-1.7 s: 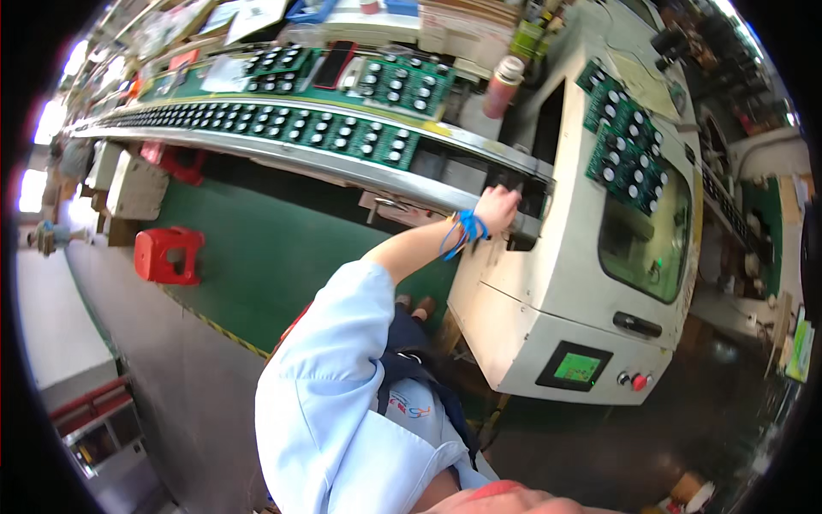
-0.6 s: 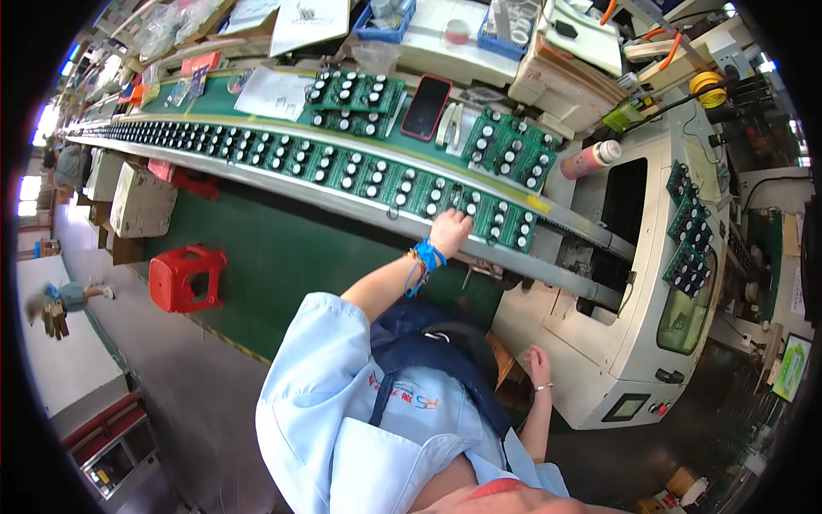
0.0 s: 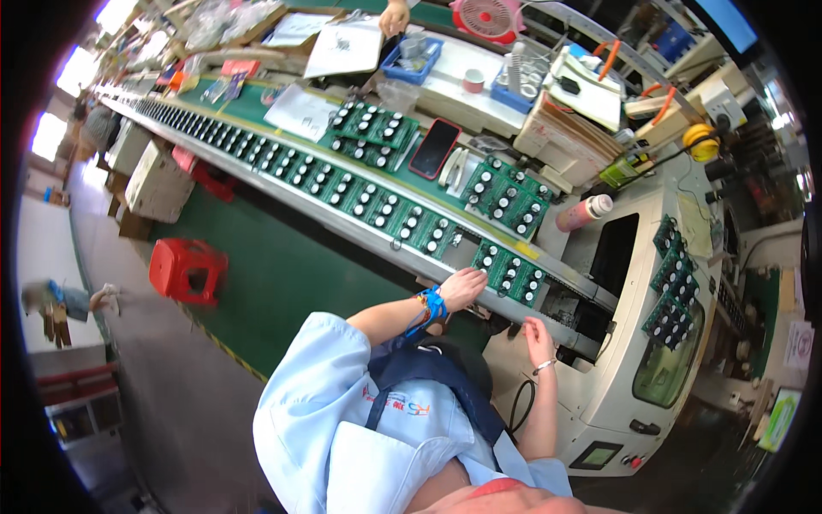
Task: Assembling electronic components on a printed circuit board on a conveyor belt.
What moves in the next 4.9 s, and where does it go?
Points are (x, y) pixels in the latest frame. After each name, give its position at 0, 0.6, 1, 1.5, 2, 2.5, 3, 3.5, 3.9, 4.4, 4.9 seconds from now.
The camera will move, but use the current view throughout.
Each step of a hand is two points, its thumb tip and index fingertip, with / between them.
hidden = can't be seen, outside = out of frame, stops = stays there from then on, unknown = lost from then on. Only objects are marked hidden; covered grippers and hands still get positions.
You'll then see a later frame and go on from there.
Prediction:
green circuit board with capacitors: (510, 274) (512, 277) (543, 298) stops
left hand: (474, 295)/(487, 279) (461, 265)/(468, 248) (425, 198)/(424, 186) (357, 166)/(355, 163) (349, 138)/(343, 136) (339, 122)/(333, 120) (337, 56)/(335, 58) (369, 161)/(373, 156) (432, 277)/(443, 264) (434, 273)/(433, 261) (441, 279)/(440, 272)
right hand: (527, 326)/(526, 320) (520, 289)/(520, 281) (468, 247)/(469, 238) (456, 188)/(472, 179) (459, 193)/(472, 185) (460, 191)/(471, 183) (455, 195)/(467, 188) (468, 291)/(470, 286) (471, 285)/(470, 279) (450, 274)/(446, 258) (454, 276)/(450, 261)

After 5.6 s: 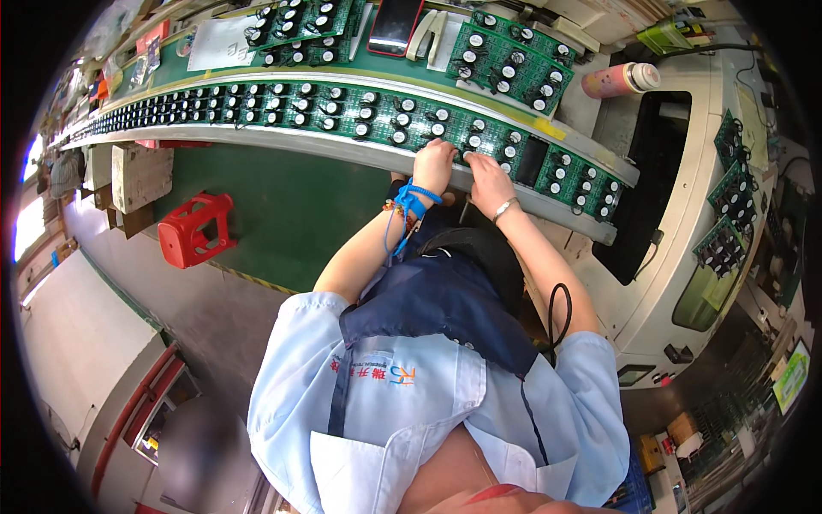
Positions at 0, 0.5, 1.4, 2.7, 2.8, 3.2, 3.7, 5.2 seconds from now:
green circuit board with capacitors: (584, 188) (584, 188) (584, 188) (584, 188) (584, 188) (584, 188) (582, 183) (641, 218)
left hand: (455, 151)/(452, 150) (458, 190)/(462, 174) (458, 178)/(462, 159) (470, 159)/(468, 154) (468, 161)/(469, 153) (470, 194)/(473, 187) (475, 209)/(479, 203) (528, 210)/(533, 200)
right hand: (471, 183)/(468, 157) (510, 192)/(506, 171) (504, 188)/(498, 169) (494, 186)/(488, 165) (494, 188)/(488, 166) (537, 222)/(535, 206) (564, 193)/(566, 191) (599, 196)/(608, 196)

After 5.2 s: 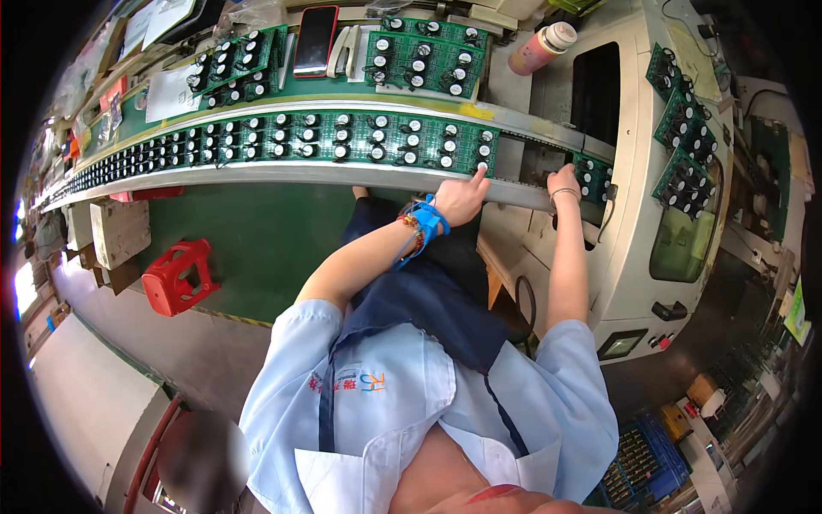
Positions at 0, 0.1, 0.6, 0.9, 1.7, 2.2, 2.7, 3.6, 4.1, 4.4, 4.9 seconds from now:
left hand: (477, 196)/(479, 185) (478, 196)/(479, 185) (424, 192)/(420, 180) (429, 190)/(428, 180) (420, 189)/(421, 173) (381, 199)/(383, 190) (356, 185)/(351, 175) (351, 177)/(347, 164) (340, 186)/(341, 175) (343, 191)/(340, 176) (338, 188)/(333, 174)
right hand: (551, 170)/(561, 168) (538, 170)/(540, 162) (503, 174)/(495, 160) (457, 169)/(445, 147) (436, 144)/(433, 131) (433, 157)/(429, 146) (399, 174)/(391, 166) (398, 140)/(398, 130) (364, 150)/(362, 147) (367, 131)/(368, 130) (339, 153)/(336, 146)

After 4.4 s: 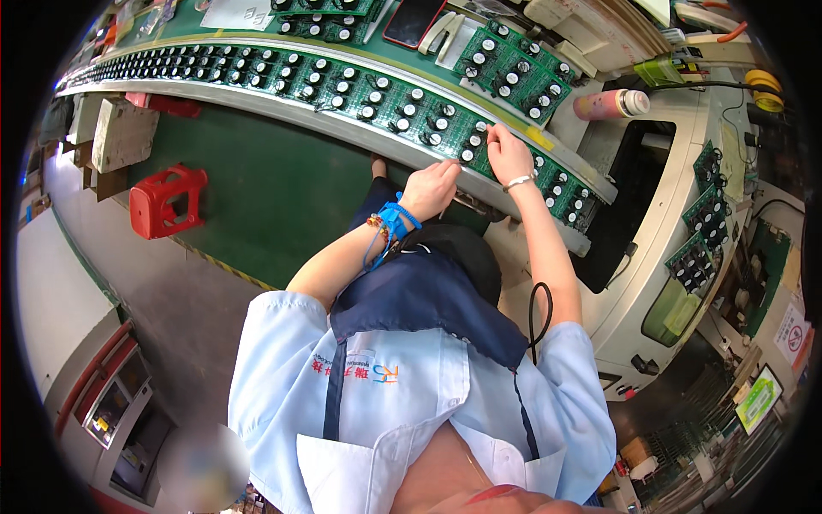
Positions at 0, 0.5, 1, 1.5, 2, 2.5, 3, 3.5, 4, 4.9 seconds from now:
left hand: (452, 183)/(457, 170) (439, 176)/(441, 163) (416, 168)/(415, 158) (428, 152)/(427, 141) (397, 150)/(392, 141) (393, 145)/(388, 136) (375, 137)/(368, 130) (351, 134)/(349, 129) (336, 114)/(335, 100) (306, 110)/(303, 98)
right hand: (489, 141)/(488, 140) (456, 148)/(454, 140) (467, 137)/(466, 132) (445, 131)/(445, 120) (423, 126)/(420, 115) (412, 120)/(410, 108) (384, 114)/(381, 106) (387, 100)/(382, 89) (356, 102)/(350, 93) (327, 94)/(321, 86)

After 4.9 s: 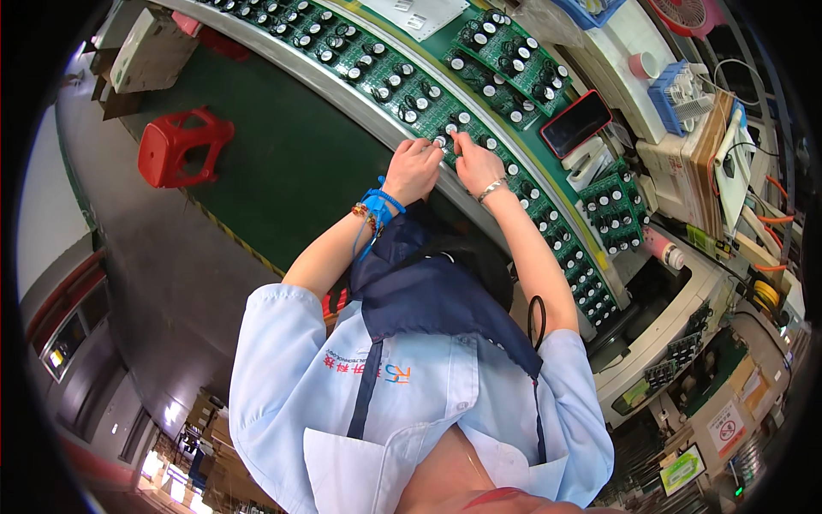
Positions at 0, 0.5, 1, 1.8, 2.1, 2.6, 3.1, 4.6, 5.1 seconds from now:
green circuit board with capacitors: (595, 299) (595, 299) (595, 299) (595, 299) (595, 299) (593, 297) (592, 297) (606, 318) hidden
left hand: (436, 165)/(440, 152) (412, 141)/(415, 130) (425, 134)/(429, 118) (410, 111)/(418, 96) (500, 210)/(514, 207) (518, 260)/(531, 259) (515, 268)/(527, 268) (506, 275)/(516, 271) (531, 290)/(542, 284)
right hand: (462, 157)/(457, 143) (476, 140)/(473, 132) (445, 121)/(443, 107) (535, 251)/(536, 240) (555, 310)/(557, 304) (571, 295)/(579, 293) (574, 293)/(579, 293) (589, 312)/(597, 311) (581, 278)/(582, 273)

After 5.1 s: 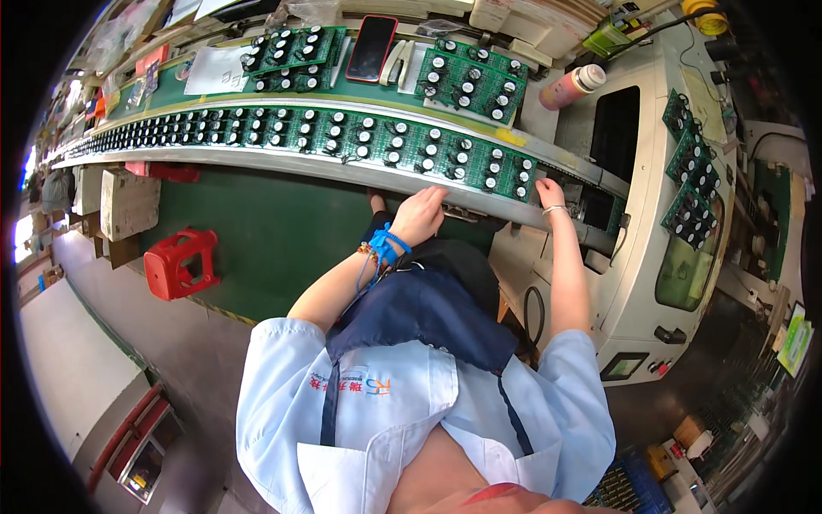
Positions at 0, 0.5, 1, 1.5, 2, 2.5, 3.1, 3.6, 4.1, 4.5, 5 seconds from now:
green circuit board with capacitors: (493, 168) (504, 171) (518, 179) (523, 187) stops
green circuit board with capacitors: (396, 143) (396, 143) (396, 143) (413, 146) (406, 155) (284, 179) (214, 184) (236, 118) outside outside outside
green circuit board with capacitors: (306, 130) (306, 130) (306, 130) (306, 130) (306, 130) (306, 130) (345, 135) (407, 227) (453, 497) (444, 511) outside
left hand: (437, 207)/(442, 194) (374, 213)/(378, 201) (356, 211)/(359, 200) (345, 211)/(347, 202) (345, 167)/(354, 169) (243, 215)/(247, 218) (188, 240)/(192, 228) (174, 183)/(183, 162) (463, 498)/(490, 484) (537, 498)/(535, 502) (599, 479)/(595, 482)
right hand: (534, 182)/(537, 178) (541, 183)/(541, 183) (523, 166)/(524, 163) (463, 165)/(470, 170) (477, 176)/(483, 181) (403, 147)/(403, 147) (400, 140)/(399, 141) (468, 262)/(464, 250) (423, 503)/(428, 500) (414, 512)/(420, 509) outside

